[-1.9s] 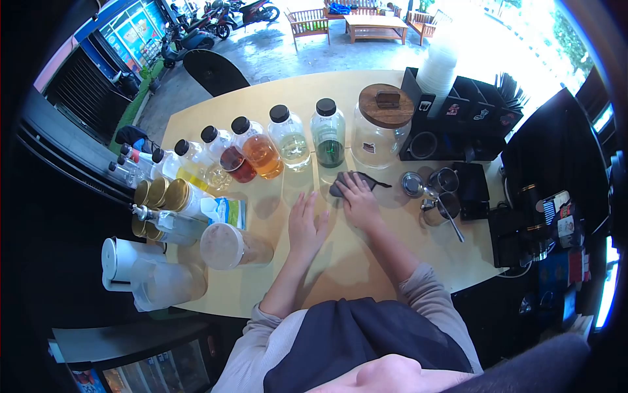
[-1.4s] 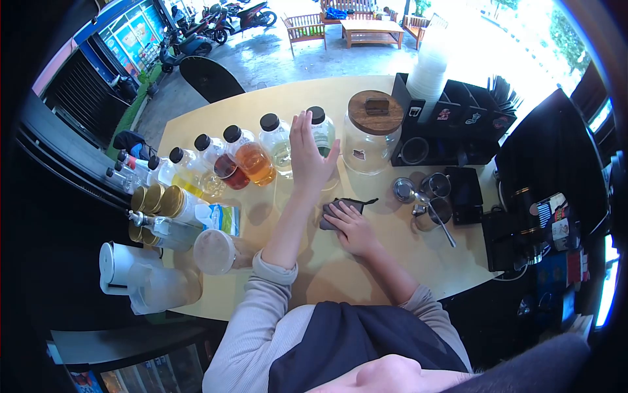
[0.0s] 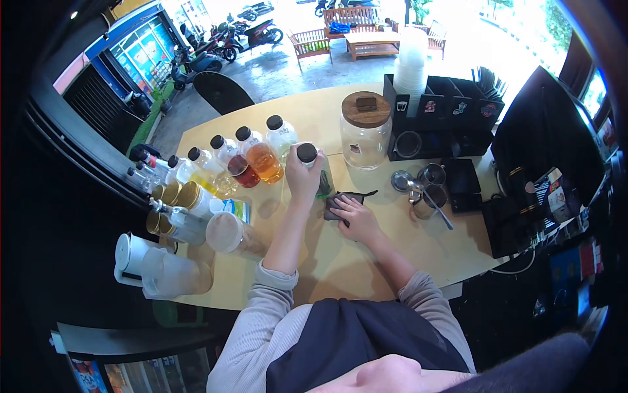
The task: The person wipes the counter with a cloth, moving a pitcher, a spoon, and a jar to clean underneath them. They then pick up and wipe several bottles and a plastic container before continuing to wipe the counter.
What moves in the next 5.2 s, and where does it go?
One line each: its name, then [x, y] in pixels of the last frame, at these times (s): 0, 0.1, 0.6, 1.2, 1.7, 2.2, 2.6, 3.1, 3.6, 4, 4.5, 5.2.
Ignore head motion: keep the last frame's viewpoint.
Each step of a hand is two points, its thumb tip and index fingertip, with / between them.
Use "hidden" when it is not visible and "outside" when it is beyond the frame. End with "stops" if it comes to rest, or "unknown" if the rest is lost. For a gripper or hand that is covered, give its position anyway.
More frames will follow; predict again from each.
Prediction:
dark grey cloth: [343, 204] [345, 205] [346, 207] [346, 206] [348, 212] [344, 208] [338, 190] [337, 193] [335, 186] [342, 184] [343, 192] [332, 170]
bottle of green syrup: [317, 177] [315, 182] [309, 202] [302, 223] [298, 226] [294, 211] [295, 206] [296, 200] [306, 201] [312, 203] [305, 204] [306, 201]
left hand: [320, 149]/[308, 144] [318, 154]/[306, 149] [311, 173]/[297, 171] [309, 203]/[297, 193] [313, 203]/[296, 192] [308, 187]/[294, 185] [315, 177]/[307, 177] [303, 184]/[297, 177] [312, 186]/[307, 184] [322, 189]/[316, 184] [310, 190]/[299, 196] [303, 179]/[305, 180]
right hand: [341, 219]/[333, 207] [342, 217]/[336, 207] [343, 216]/[340, 209] [343, 217]/[338, 208] [338, 225]/[335, 208] [334, 222]/[330, 208] [322, 199]/[321, 184] [327, 207]/[322, 191] [326, 197]/[322, 183] [333, 194]/[330, 180] [340, 200]/[333, 192] [322, 180]/[320, 167]

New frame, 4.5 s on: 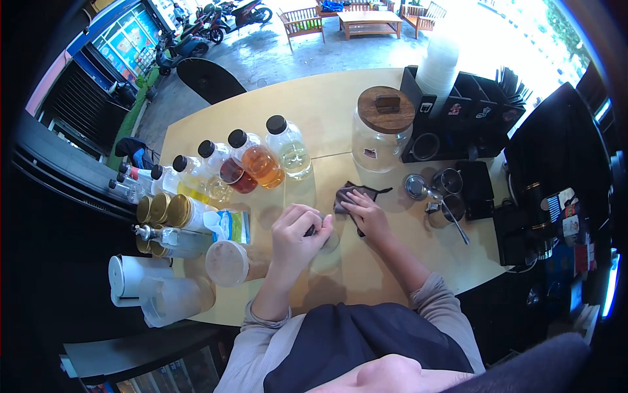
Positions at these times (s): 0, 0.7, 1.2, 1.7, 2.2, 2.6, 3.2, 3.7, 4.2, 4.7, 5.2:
dark grey cloth: [354, 200] [340, 173] [344, 192] [343, 185] [343, 181] [345, 184] [345, 188] [337, 169] [332, 165] [332, 154] [340, 186]
left hand: [327, 215]/[315, 225] [321, 207]/[321, 206] [316, 211]/[320, 212] [271, 197]/[305, 191] [320, 219]/[301, 196] [327, 203]/[324, 201] [329, 206]/[327, 200] [328, 207]/[325, 204] stops
right hand: [351, 209]/[343, 200] [329, 184]/[326, 169] [334, 203]/[329, 189] [334, 196]/[329, 181] [335, 192]/[329, 178] [336, 194]/[330, 180] [336, 198]/[330, 185] [331, 180]/[325, 164] [330, 180]/[326, 160] [325, 169]/[324, 150] [333, 204]/[328, 184]

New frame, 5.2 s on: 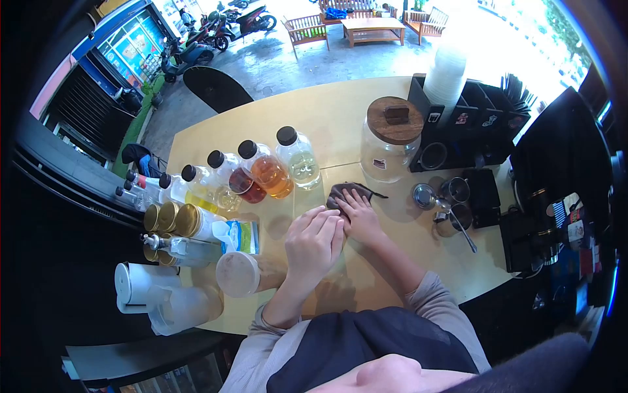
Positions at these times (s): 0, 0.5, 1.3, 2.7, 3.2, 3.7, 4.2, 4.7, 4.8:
dark grey cloth: [349, 196] [340, 165] [350, 189] [345, 177] [349, 202] [348, 207] [340, 163] [355, 186] [365, 201]
right hand: [342, 215]/[337, 194] [331, 180]/[330, 162] [337, 209]/[338, 183] [336, 191]/[331, 175] [345, 218]/[339, 197] [343, 225]/[332, 211] [330, 172]/[331, 156] [342, 198]/[349, 177] [353, 214]/[357, 193]

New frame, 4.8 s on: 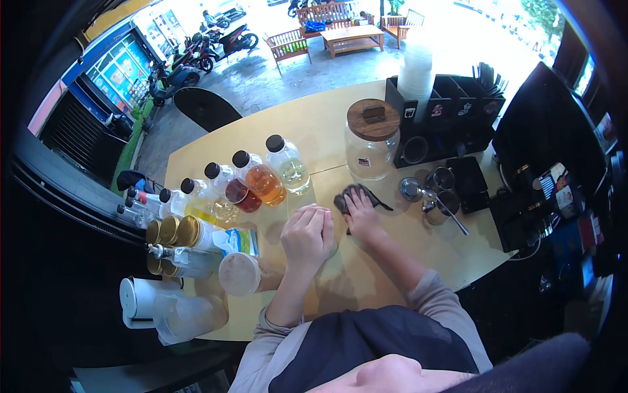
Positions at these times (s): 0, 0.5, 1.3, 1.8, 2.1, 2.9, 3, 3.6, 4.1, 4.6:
dark grey cloth: [355, 199] [359, 221] [371, 239] stops
bottle of green syrup: [327, 243] [323, 243] [327, 218] [335, 176] [334, 161] [330, 154] stops
bottle of pale clear syrup: [289, 165] [289, 165] [289, 165] [289, 165] [289, 165] [289, 165] [289, 165] [292, 168] [296, 183] [304, 225]
left hand: [327, 210]/[326, 213] [319, 213]/[323, 215] [330, 198]/[316, 187] [339, 148]/[327, 137] [337, 131]/[326, 121] [326, 132]/[308, 122] [295, 132]/[285, 123] [294, 142]/[272, 126] [296, 154]/[281, 142] [302, 197]/[287, 183]
right hand: [345, 213]/[347, 193] [354, 233]/[344, 218] [370, 255]/[358, 245] stops

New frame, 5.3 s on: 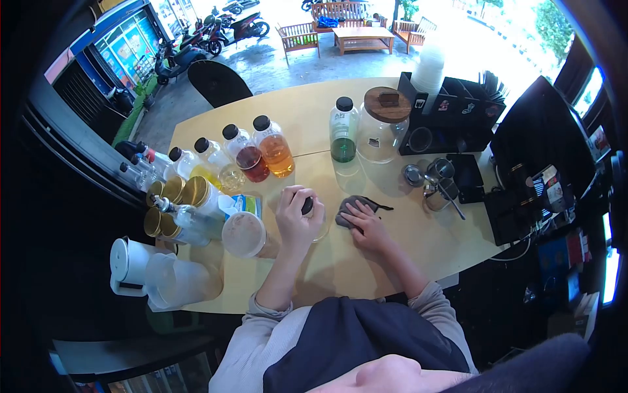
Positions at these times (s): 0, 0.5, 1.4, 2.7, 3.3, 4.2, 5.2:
dark grey cloth: [355, 210] [323, 176] [318, 182] [315, 176] [311, 146] [314, 162] [317, 167]
right hand: [353, 227]/[344, 211] [314, 189]/[312, 175] [316, 188]/[315, 174] [313, 190]/[310, 170] [306, 154]/[305, 140] [309, 170]/[304, 159] [311, 178]/[309, 163]

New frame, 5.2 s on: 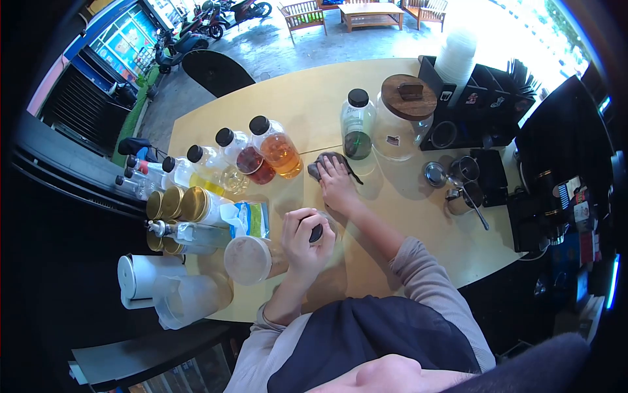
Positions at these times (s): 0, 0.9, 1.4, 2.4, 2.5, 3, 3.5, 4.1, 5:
dark grey cloth: [328, 166] [321, 147] [320, 149] [335, 189] [334, 187] [324, 154] [344, 199] [321, 158] [363, 207]
left hand: [325, 220]/[321, 217] [324, 223]/[320, 218] [326, 223]/[322, 219] [325, 221]/[321, 217] [323, 221]/[321, 217] [326, 221]/[321, 217] [325, 221]/[321, 217] [325, 221]/[321, 217] [327, 210]/[315, 203]
right hand: [321, 179]/[319, 161] [316, 161]/[307, 146] [317, 160]/[306, 148] [335, 203]/[322, 192] [335, 199]/[321, 191] [323, 166]/[310, 155] [350, 210]/[336, 208] [317, 168]/[309, 155] [360, 220]/[352, 205]

